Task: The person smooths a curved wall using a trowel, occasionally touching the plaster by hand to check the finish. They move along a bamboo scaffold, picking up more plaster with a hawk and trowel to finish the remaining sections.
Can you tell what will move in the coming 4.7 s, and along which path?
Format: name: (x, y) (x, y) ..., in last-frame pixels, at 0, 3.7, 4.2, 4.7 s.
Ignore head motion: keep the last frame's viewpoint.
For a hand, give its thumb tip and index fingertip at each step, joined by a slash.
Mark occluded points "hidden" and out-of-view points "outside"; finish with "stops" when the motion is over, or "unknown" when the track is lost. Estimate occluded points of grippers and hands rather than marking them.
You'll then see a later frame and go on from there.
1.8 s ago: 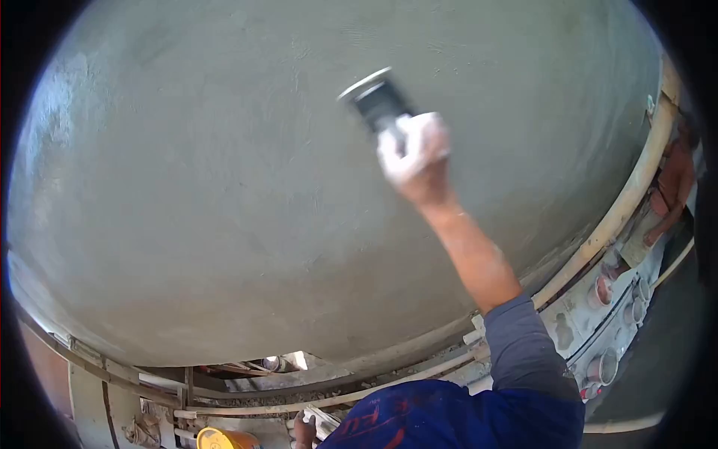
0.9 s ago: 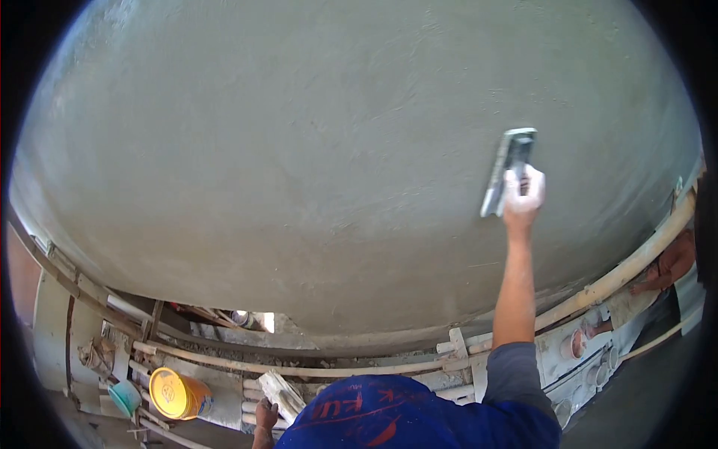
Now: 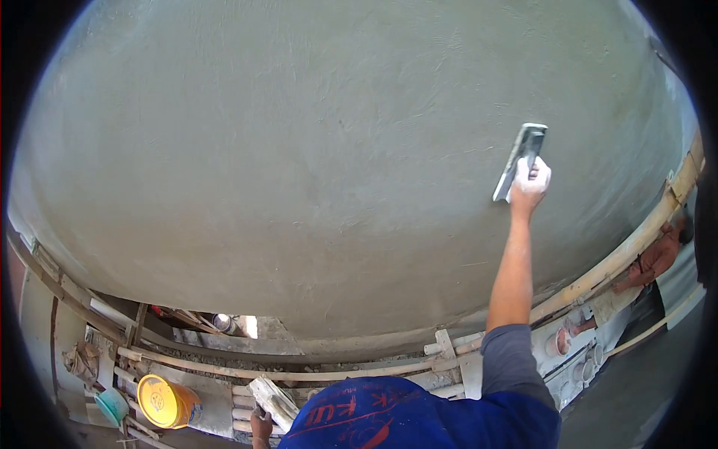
rectangular steel finishing trowel: (521, 164) (600, 157) (593, 157) (564, 155)
right hand: (522, 161)/(531, 158) (604, 152)/(605, 154) (595, 153)/(598, 154) (566, 161)/(573, 161)

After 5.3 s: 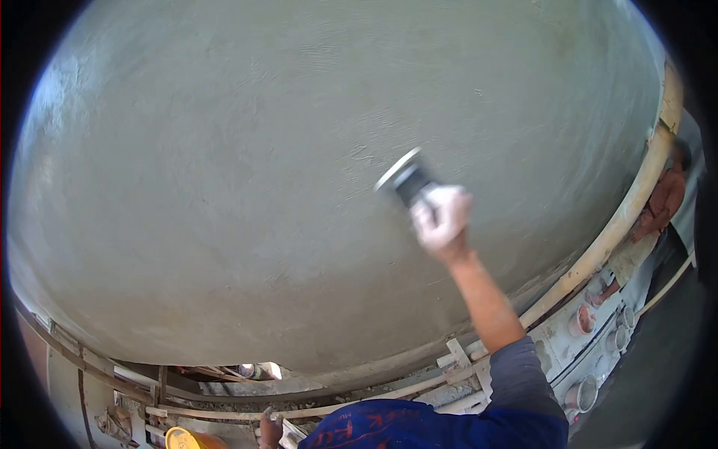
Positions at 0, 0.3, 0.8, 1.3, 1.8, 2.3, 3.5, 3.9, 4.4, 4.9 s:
rectangular steel finishing trowel: (417, 192) (477, 121) (320, 314) (467, 375) (446, 350) (429, 342) (293, 354) (110, 260) (89, 228) (118, 216)
left hand: (282, 419)/(271, 411) (283, 432)/(272, 425) (267, 381)/(255, 367) (253, 271)/(205, 231) (207, 247)/(159, 218) (102, 219)/(80, 220) (272, 361)/(275, 348) (111, 258)/(83, 244) (83, 225)/(70, 212) (111, 219)/(104, 197)
right hand: (428, 200)/(436, 192) (476, 117)/(488, 116) (328, 325)/(331, 311) (471, 369)/(471, 369) (442, 343)/(436, 345) (430, 331)/(424, 333) (302, 352)/(282, 358) (372, 370)/(371, 372) (374, 368)/(375, 368) (344, 367)/(345, 365)

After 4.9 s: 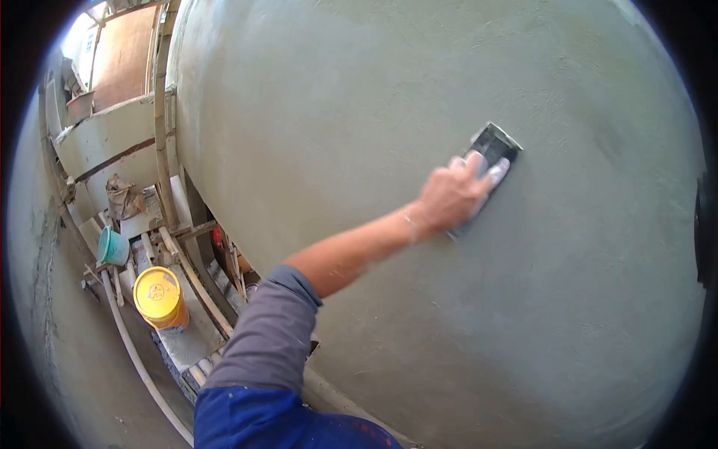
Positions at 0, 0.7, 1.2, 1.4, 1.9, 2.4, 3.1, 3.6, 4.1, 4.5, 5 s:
rectangular steel finishing trowel: (480, 177) (365, 118) (457, 102) (506, 193) (532, 189) (537, 197) (499, 117) (466, 173) (460, 229) (438, 225) (453, 292)
left hand: (468, 168)/(486, 148) (373, 111)/(376, 89) (465, 111)/(479, 82) (496, 179)/(524, 160) (526, 183)/(557, 173) (534, 196)/(561, 185) (506, 121)/(521, 96) (468, 177)/(489, 154) (453, 236)/(476, 219) (436, 229)/(447, 203) (444, 290)/(452, 269)
right hand: (414, 416)/(413, 416) (413, 413)/(412, 412) (413, 410)/(412, 409) (412, 409)/(411, 407) (412, 407)/(410, 406) (415, 410)/(414, 408) (416, 416)/(415, 413) (416, 420)/(414, 418) (418, 425)/(416, 423) (422, 429)/(421, 426) (428, 433)/(426, 431)

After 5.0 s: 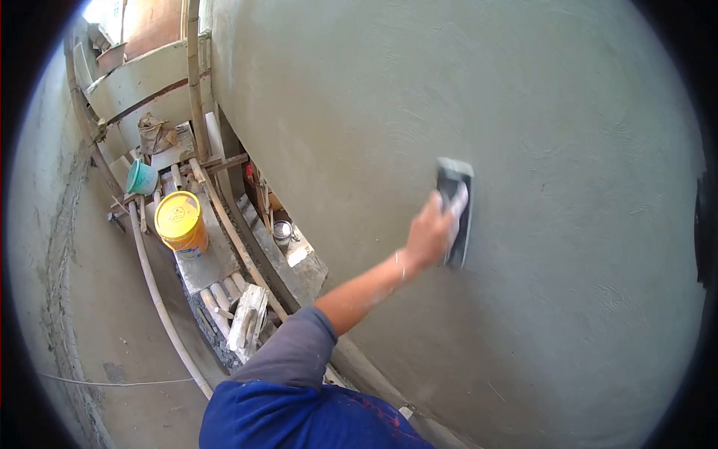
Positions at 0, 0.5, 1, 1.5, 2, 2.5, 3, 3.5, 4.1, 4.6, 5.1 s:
rectangular steel finishing trowel: (453, 213) (452, 236) (478, 223) (514, 151) (541, 128) (563, 162) (579, 255) (273, 300) (180, 363) (154, 346) (136, 335)
left hand: (444, 210)/(454, 185) (444, 234)/(462, 217) (467, 218)/(493, 205) (507, 165)/(537, 150) (538, 140)/(564, 122) (562, 167)/(586, 147) (564, 266)/(596, 258) (271, 292)/(258, 270) (172, 357)/(157, 349) (146, 343)/(133, 340) (128, 333)/(116, 333)
right hand: (408, 386)/(407, 382) (413, 390)/(411, 386) (415, 390)/(414, 386) (417, 403)/(417, 399) (408, 437)/(409, 434) (407, 434)/(408, 432) (411, 423)/(411, 424) (408, 416)/(407, 419) (386, 368)/(389, 372) (313, 273)/(316, 275) (270, 237)/(274, 240)

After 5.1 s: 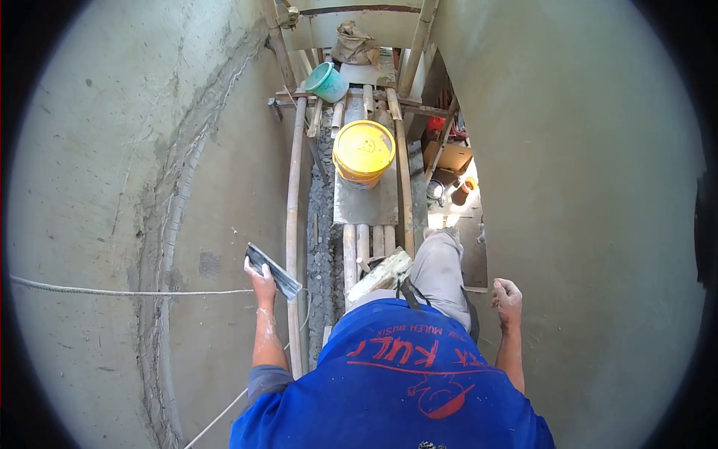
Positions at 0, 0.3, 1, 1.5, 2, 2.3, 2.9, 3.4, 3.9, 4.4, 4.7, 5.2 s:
rectangular steel finishing trowel: (274, 272) (258, 265) (265, 78) (279, 79) (369, 33) (401, 37) (401, 36) (463, 56) (481, 66) (499, 53) (514, 66) (525, 100)
left hand: (264, 266)/(247, 258) (248, 261)/(228, 257) (257, 71)/(241, 63) (271, 73)/(251, 72) (362, 27)/(354, 26) (391, 28)/(393, 25) (390, 33)/(398, 29) (369, 32)/(367, 31) (370, 16)/(362, 15) (373, 6)/(367, 3) (472, 6)/outside (549, 32)/(547, 10)
right hand: (498, 282)/(495, 282) (479, 239)/(477, 240) (450, 129)/(449, 134) (446, 106)/(445, 112) (439, 83)/(432, 86) (430, 55)/(417, 55) (392, 45)/(396, 33) (453, 62)/(461, 48) (485, 66)/(480, 65) (507, 53)/(497, 52) (522, 64)/(511, 65) (536, 102)/(530, 99)

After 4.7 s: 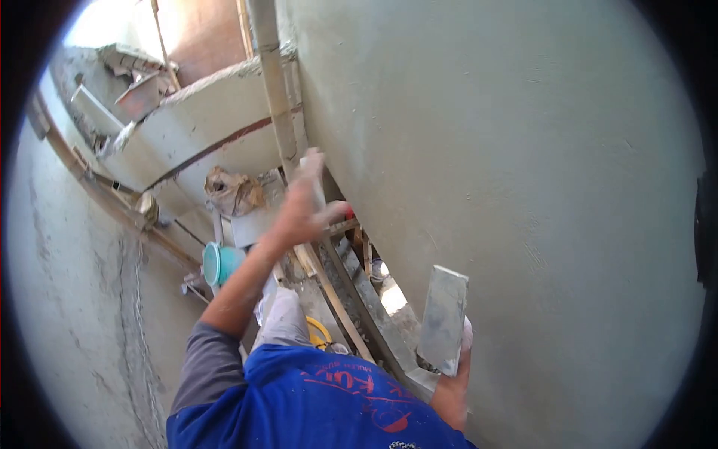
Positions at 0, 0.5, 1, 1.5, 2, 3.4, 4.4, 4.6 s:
rectangular steel finishing trowel: (443, 320) (464, 351) (536, 321) (549, 175) (565, 169) (422, 53) hidden hidden
left hand: (340, 207)/(319, 158) (497, 196)/(489, 131) (423, 178)/(442, 124) (279, 39)/(254, 24) (282, 19)/(259, 14) (276, 22)/(257, 15) (274, 25)/(258, 22) (274, 27)/(258, 22)
right hand: (457, 316)/(438, 307) (480, 352)/(471, 337) (541, 326)/(542, 329) (541, 170)/(543, 191) (555, 161)/(557, 182) (436, 56)/(438, 38) unknown

